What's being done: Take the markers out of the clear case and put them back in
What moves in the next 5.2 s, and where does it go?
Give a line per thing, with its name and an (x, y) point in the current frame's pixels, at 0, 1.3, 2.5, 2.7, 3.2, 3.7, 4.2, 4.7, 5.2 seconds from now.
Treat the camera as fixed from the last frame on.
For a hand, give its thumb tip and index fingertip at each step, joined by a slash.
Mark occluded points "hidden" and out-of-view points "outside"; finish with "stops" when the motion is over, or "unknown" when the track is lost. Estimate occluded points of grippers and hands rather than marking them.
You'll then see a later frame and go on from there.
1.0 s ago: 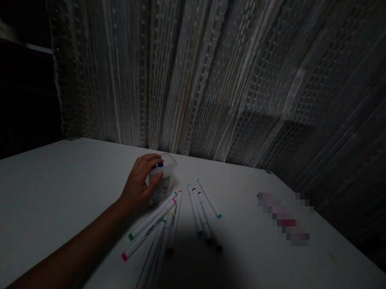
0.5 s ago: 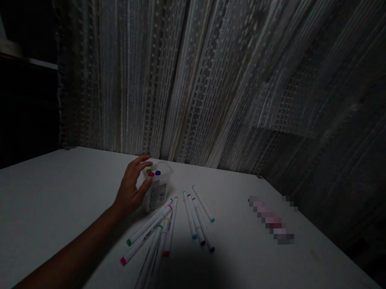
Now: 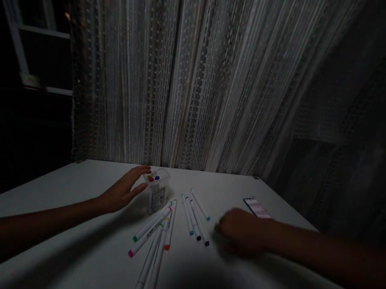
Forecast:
white marker with light green cap: (149, 257) (160, 256) (165, 172) (153, 154) (149, 170) hidden hidden hidden hidden
left hand: (146, 183)/(151, 171) (175, 222)/(177, 214) (165, 162)/(159, 149) (153, 147)/(146, 135) (152, 163)/(151, 155) (149, 175)/(148, 175) (156, 181)/(156, 174) stops
right hand: (215, 222)/(216, 219) (184, 199)/(186, 198) (180, 204)/(182, 201) (181, 204)/(182, 201) (181, 203)/(182, 201) (180, 204)/(182, 202) (180, 204)/(182, 201) (180, 204)/(182, 201) (182, 201)/(183, 199)

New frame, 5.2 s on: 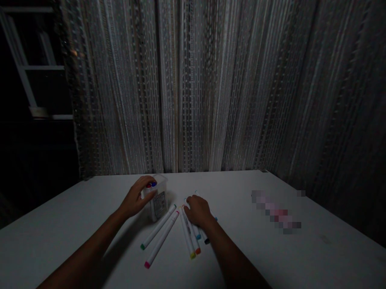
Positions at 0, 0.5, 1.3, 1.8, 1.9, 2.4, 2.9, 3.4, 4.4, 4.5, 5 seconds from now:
left hand: (155, 190)/(156, 184) (150, 185)/(151, 180) (154, 194)/(147, 178) (155, 194)/(146, 176) (155, 193)/(146, 176) (155, 193)/(147, 177) (156, 193)/(153, 183) stops
right hand: (185, 205)/(187, 203) (187, 204)/(189, 203) (177, 210)/(176, 208) (183, 209)/(184, 207) (182, 208)/(184, 207) (184, 202)/(185, 201) (180, 201)/(182, 209) (176, 198)/(183, 209) (179, 205)/(179, 206) (177, 206)/(179, 207) (183, 206)/(183, 206)

